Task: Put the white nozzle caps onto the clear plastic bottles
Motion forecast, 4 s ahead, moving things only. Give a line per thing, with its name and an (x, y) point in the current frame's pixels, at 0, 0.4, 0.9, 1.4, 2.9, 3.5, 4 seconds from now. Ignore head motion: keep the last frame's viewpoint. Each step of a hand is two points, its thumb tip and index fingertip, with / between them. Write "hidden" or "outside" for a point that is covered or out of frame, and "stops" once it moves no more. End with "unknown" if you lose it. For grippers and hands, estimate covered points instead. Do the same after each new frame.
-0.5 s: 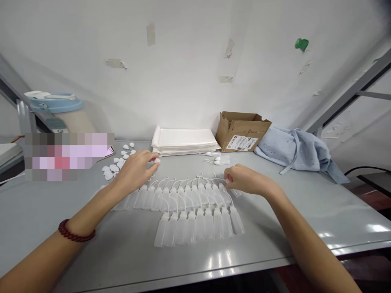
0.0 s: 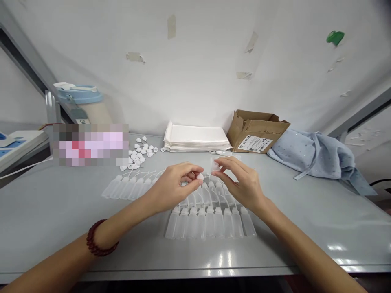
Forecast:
clear plastic bottle: (216, 166) (213, 169) (216, 170) (218, 169) (208, 176) (209, 182) (210, 183)
left hand: (204, 181)/(207, 175) (206, 173)/(211, 175) (205, 174)/(215, 175) (203, 176)/(204, 173) (200, 176)/(201, 171) (199, 181)/(203, 183) (200, 178)/(199, 182)
right hand: (215, 170)/(213, 164) (216, 169)/(215, 158) (212, 171)/(208, 164) (214, 173)/(212, 163) (211, 179)/(200, 170) (204, 184)/(198, 177) (206, 185)/(201, 178)

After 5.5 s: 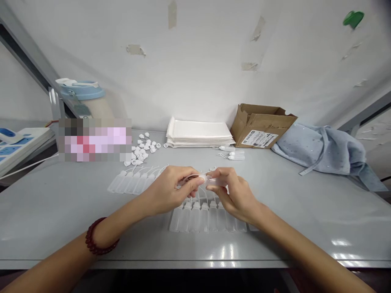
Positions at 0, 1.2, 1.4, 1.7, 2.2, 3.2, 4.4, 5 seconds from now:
clear plastic bottle: (215, 181) (241, 153) stops
clear plastic bottle: (253, 227) (253, 227) (253, 227) (253, 227) (253, 219) (207, 163) (209, 177) (210, 179)
white nozzle cap: (202, 178) (232, 152) stops
white nozzle cap: hidden hidden hidden (159, 146) (165, 150) (194, 162) (199, 171) (198, 171)
right hand: (211, 183)/(213, 178) (238, 152)/(236, 148) (240, 158)/(238, 158) (245, 173)/(244, 179) (255, 212)/(266, 224) (208, 167)/(210, 163) (204, 176)/(199, 172) (205, 179)/(200, 173)

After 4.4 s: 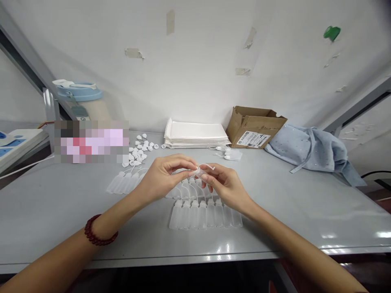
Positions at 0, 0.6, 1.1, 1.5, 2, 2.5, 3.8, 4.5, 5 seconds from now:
clear plastic bottle: (207, 174) (207, 176) (208, 176) (206, 176) (204, 176) (207, 177) (207, 173) (210, 174) (226, 156)
white nozzle cap: (197, 169) (197, 170) (196, 171) (197, 173) (194, 172) (196, 173) (197, 173) (198, 174) (216, 152)
left hand: (196, 172)/(199, 171) (198, 172)/(197, 168) (199, 172)/(199, 173) (199, 171)/(197, 175) (200, 168)/(195, 177) (199, 173)/(200, 172) (198, 175)/(197, 181) (198, 171)/(192, 188) (157, 151)/(157, 155)
right hand: (202, 175)/(197, 171) (203, 177)/(198, 172) (203, 179)/(199, 172) (203, 180)/(197, 174) (204, 179)/(195, 171) (203, 178)/(198, 173) (208, 166)/(203, 176) (207, 175)/(201, 171) (220, 156)/(217, 150)

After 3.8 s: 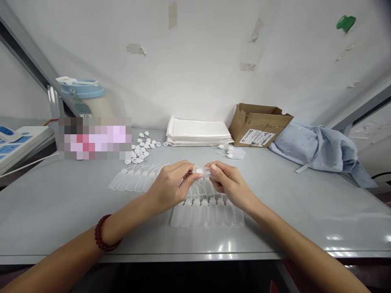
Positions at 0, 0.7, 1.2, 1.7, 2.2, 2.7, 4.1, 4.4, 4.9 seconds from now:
clear plastic bottle: (208, 172) (212, 172) (229, 155) (238, 150) (212, 163) stops
clear plastic bottle: (239, 216) (239, 216) (239, 216) (239, 216) (239, 216) (238, 212) (204, 177) (207, 181) (207, 179)
white nozzle cap: (198, 171) (199, 172) (218, 150) (227, 146) (208, 159) stops
white nozzle cap: hidden hidden hidden hidden (146, 144) (174, 156) (196, 170) (198, 173) (199, 173)
left hand: (199, 173)/(198, 179) (199, 169)/(193, 186) (158, 149)/(159, 152) (145, 153)/(141, 159) (149, 144)/(145, 149) (174, 153)/(171, 157) (198, 165)/(194, 168) (200, 170)/(197, 170) (201, 173)/(202, 170)
right hand: (210, 164)/(204, 175) (209, 174)/(203, 169) (222, 154)/(219, 148) (233, 147)/(231, 141) (235, 155)/(234, 156) (239, 207)/(249, 220) (202, 181)/(202, 175) (203, 182)/(200, 175) (202, 179)/(196, 178)

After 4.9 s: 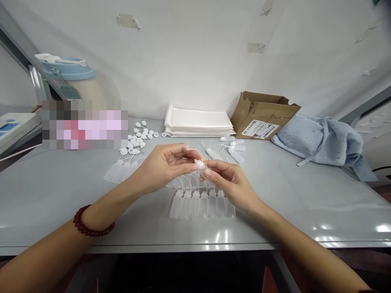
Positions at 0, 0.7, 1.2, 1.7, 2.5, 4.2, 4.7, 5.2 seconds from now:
clear plastic bottle: (210, 171) (214, 171) (214, 166) (213, 164) (212, 166) (225, 150) stops
white nozzle cap: (200, 164) (202, 166) (200, 165) (201, 164) (200, 166) (217, 147) stops
white nozzle cap: hidden hidden hidden hidden hidden (140, 144) (149, 135) (155, 135)
left hand: (202, 165)/(203, 161) (202, 165)/(201, 163) (203, 163)/(199, 180) (205, 166)/(199, 174) (202, 168)/(199, 175) (138, 147)/(139, 149) (151, 139)/(149, 138) (158, 138)/(155, 137)
right hand: (203, 171)/(197, 170) (210, 162)/(207, 164) (213, 171)/(207, 163) (216, 161)/(209, 163) (213, 161)/(208, 164) unknown

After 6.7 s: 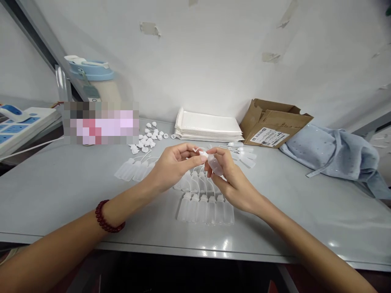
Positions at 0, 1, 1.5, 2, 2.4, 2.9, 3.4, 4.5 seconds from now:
clear plastic bottle: (214, 164) (215, 173) (213, 174) (216, 175) stops
white nozzle cap: (203, 155) (207, 168) stops
left hand: (206, 157)/(206, 156) (211, 166)/(208, 170) (207, 164)/(198, 175) (208, 166)/(197, 177) (209, 173)/(210, 174) (212, 171)/(208, 176) (210, 169)/(200, 184) (207, 172)/(200, 182)
right hand: (215, 176)/(206, 155) (209, 176)/(207, 167) (207, 178)/(205, 169) (206, 180)/(207, 170) (207, 181)/(209, 172) (210, 178)/(212, 170) (214, 177)/(210, 171) (212, 179)/(210, 172)

